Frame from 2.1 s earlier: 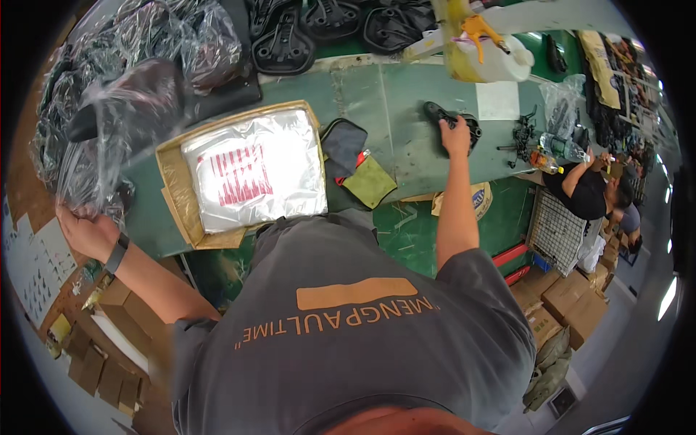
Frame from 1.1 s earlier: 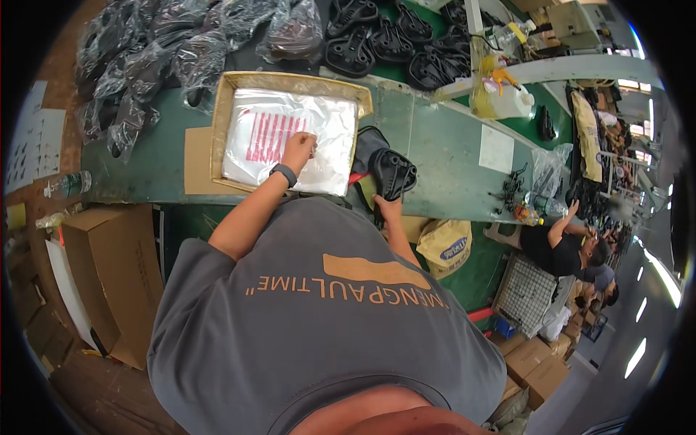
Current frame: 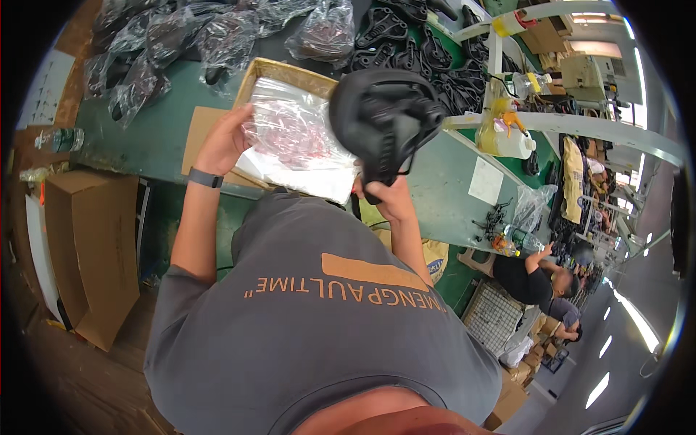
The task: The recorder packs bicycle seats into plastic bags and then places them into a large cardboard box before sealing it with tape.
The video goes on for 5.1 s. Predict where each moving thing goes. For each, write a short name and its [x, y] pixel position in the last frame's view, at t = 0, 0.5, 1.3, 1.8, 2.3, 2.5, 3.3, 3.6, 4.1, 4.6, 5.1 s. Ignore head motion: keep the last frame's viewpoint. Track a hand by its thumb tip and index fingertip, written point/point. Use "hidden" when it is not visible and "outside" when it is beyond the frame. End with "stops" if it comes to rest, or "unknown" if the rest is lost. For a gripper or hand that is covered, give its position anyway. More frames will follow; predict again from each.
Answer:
black bicycle seat: [384, 122] [336, 38] hidden hidden hidden hidden hidden hidden hidden hidden hidden
clear plastic bag: [296, 136] [336, 13] hidden hidden hidden hidden hidden hidden hidden hidden hidden
black bicycle seat: hidden hidden [405, 146] [417, 161] [347, 131] [317, 126] [411, 144] [341, 146] [380, 142] [358, 100] hidden
clear plastic bag: hidden [312, 127] [308, 130] [300, 138] [283, 141] [271, 145] [299, 163] [296, 170] [312, 168] [361, 51] hidden
left hand: [246, 105]/[259, 104] outside [333, 148]/[332, 144] [345, 153]/[341, 155] [321, 151]/[323, 151] [307, 158]/[312, 160] [273, 149]/[272, 148] [330, 187]/[337, 179] [293, 151]/[296, 154] [291, 12]/[297, 10] [333, 101]/[342, 84]
right hand: [368, 182]/[369, 156] [399, 95]/[388, 92] [422, 160]/[407, 165] [408, 184]/[415, 179] [342, 170]/[347, 155] [317, 160]/[322, 148] [389, 190]/[394, 172] [349, 193]/[344, 176] [369, 205]/[371, 170] [400, 129]/[385, 120] [415, 50]/[404, 60]

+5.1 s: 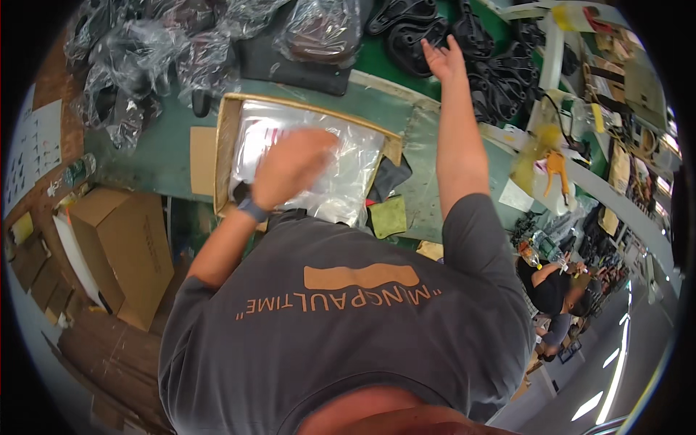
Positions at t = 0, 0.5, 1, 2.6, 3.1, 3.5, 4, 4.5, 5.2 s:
black bicycle seat: [415, 46] [430, 155] [428, 168] [345, 131] [189, 157] stops
clear plastic bag: [310, 163] [307, 161] [307, 155] [337, 105] [184, 163] stops
black bicycle seat: hidden [471, 106] [471, 106] [471, 106] [470, 106] [431, 183] [436, 190] [337, 198] [337, 208]
clear plastic bag: hidden hidden hidden [314, 162] [314, 162] [312, 155] [311, 153] [283, 164] [277, 182]
left hand: [316, 158]/[324, 138] [281, 166]/[284, 143] [326, 168]/[320, 150] [288, 148]/[295, 136] [273, 97]/[268, 80] [363, 179]/[354, 174] [338, 168]/[343, 171] [318, 204]/[316, 199] [314, 224]/[316, 214]
right hand: [455, 40]/[441, 48] [446, 175]/[433, 171] [409, 196]/[444, 193] [405, 195]/[392, 182] [499, 119]/[481, 105] [451, 200]/[432, 193] [416, 203]/[434, 203] [338, 233]/[333, 213] [339, 233]/[334, 225]

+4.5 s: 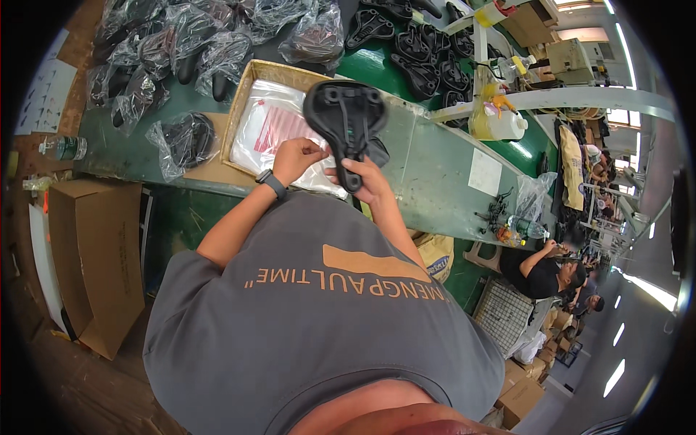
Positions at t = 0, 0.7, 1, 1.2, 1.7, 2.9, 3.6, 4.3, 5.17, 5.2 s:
black bicycle seat: [345, 122] [347, 126] [348, 130] [369, 119] [320, 145] hidden hidden hidden hidden hidden
clear plastic bag: [283, 133] [281, 138] [285, 139] [307, 154] [299, 145] [303, 38] hidden hidden hidden hidden
black bicycle seat: [416, 75] [416, 75] [416, 75] [416, 75] [416, 75] [390, 65] [401, 168] [416, 185] [324, 126] [321, 129]
clear plastic bag: hidden hidden hidden hidden hidden [309, 112] [297, 137] [297, 134] [284, 136] [284, 134]
left hand: [320, 152]/[317, 152] [323, 156]/[321, 154] [321, 160]/[326, 164] [274, 134]/[284, 134] [306, 112]/[308, 117] [326, 133]/[331, 125] [320, 140]/[316, 139] [301, 123]/[296, 131] [279, 96]/[284, 98] [284, 95]/[288, 96]
right hand: [346, 161]/[337, 151] [347, 157]/[340, 156] [344, 160]/[342, 158] [360, 153]/[356, 153] [336, 182]/[351, 138] [395, 59]/[398, 61] [423, 167]/[422, 176] [403, 198]/[439, 199] [348, 170]/[361, 130] [348, 169]/[363, 126]

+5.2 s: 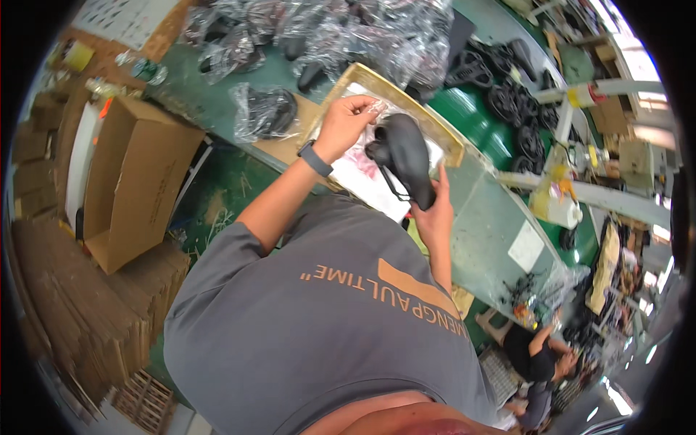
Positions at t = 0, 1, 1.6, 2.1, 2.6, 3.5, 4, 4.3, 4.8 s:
black bicycle seat: [403, 156] [396, 52] [396, 58] [411, 65] hidden hidden hidden hidden hidden
clear plastic bag: [370, 147] [386, 43] [391, 57] [410, 63] hidden hidden hidden hidden hidden
black bicycle seat: hidden [534, 165] [532, 152] [486, 192] [433, 229] [440, 226] [427, 231] [445, 225] [422, 164]
clear plastic bag: hidden [387, 152] [387, 152] [387, 152] [371, 151] [380, 149] [374, 148] [380, 148] [375, 157]
left hand: [385, 113]/[387, 115] [358, 28]/[354, 25] [372, 66]/[360, 56] [397, 101]/[396, 87] [403, 178]/[397, 171] [409, 182]/[405, 175] [409, 175]/[406, 174] [404, 166]/[403, 161] [380, 165]/[381, 165]
right hand: [413, 201]/[442, 168] [515, 141]/[523, 145] [521, 151]/[539, 165] [492, 182]/[489, 194] [442, 237]/[443, 237] [424, 225]/[413, 227] [418, 230]/[407, 230] [426, 226]/[420, 225] [397, 181]/[394, 167]

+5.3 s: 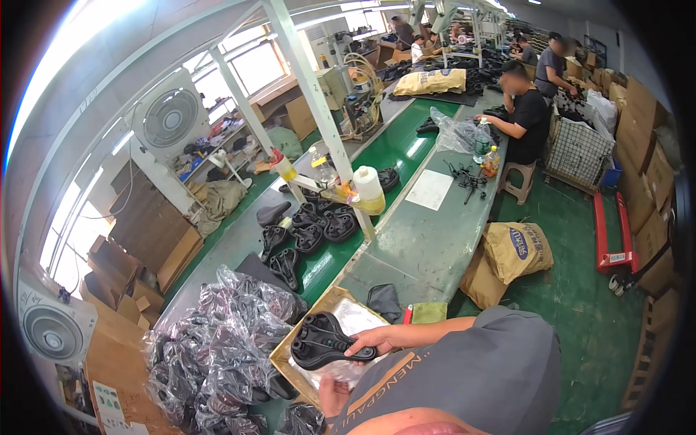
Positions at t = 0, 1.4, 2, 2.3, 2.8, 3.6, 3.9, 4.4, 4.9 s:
black bicycle seat: [325, 341] [335, 335] [324, 344] [339, 349] [322, 339] [221, 348] [232, 361] hidden hidden
clear plastic bag: [343, 364] [338, 365] [330, 373] [326, 340] [311, 341] [221, 349] [232, 363] hidden hidden
black bicycle seat: hidden hidden hidden hidden [338, 229] [338, 229] [338, 229] [343, 237] [391, 279]
left hand: [329, 374]/[333, 371] [356, 364]/[358, 362] [298, 378]/[302, 375] [301, 355]/[302, 352] [349, 356]/[347, 350] [243, 355]/[240, 357] [351, 351]/[341, 337] [355, 359]/[339, 355] [348, 338]/[346, 338]
right hand: [347, 353]/[343, 351] [357, 353]/[348, 343] [367, 355]/[343, 336] [376, 343]/[346, 320] [360, 350]/[347, 326] [352, 315]/[341, 305] [336, 242]/[339, 239] [350, 223]/[347, 231] [397, 295]/[411, 277]

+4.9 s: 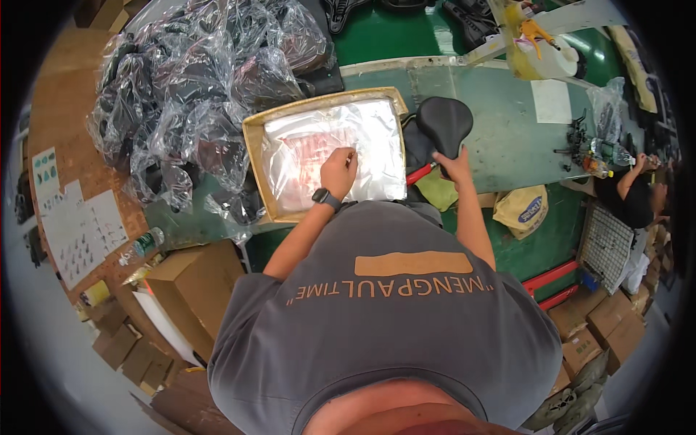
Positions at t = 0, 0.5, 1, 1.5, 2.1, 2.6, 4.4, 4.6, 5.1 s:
black bicycle seat: [237, 207] [237, 207] [237, 207] [237, 207] [237, 207] [237, 207] [194, 226] [207, 205] [158, 253]
clear plastic bag: [235, 211] [235, 211] [235, 211] [235, 211] [235, 211] [235, 211] [190, 228] [206, 207] [156, 257]
black bicycle seat: [445, 123] [458, 152] [371, 172] [387, 191] [401, 199] [321, 247] [195, 377] [197, 358] [211, 315]
clear plastic bag: [326, 158] [325, 164] [334, 208] [367, 249] [372, 300] [317, 285] [187, 376] [195, 359] [204, 316]
left hand: [353, 154]/[350, 151] [354, 152]/[355, 150] [361, 208]/[365, 205] [347, 229]/[342, 222] [304, 292]/[312, 292] [372, 313]/[370, 304] [196, 367]/[193, 363] [203, 357]/[204, 352] [206, 312]/[209, 305]
right hand: [437, 150]/[461, 143] [468, 189]/[448, 172] [385, 207]/[382, 192] [416, 241]/[400, 221] [419, 251]/[406, 225] [357, 253]/[350, 208] [192, 221]/[176, 206] [224, 210]/[207, 190] [172, 268]/[169, 252]

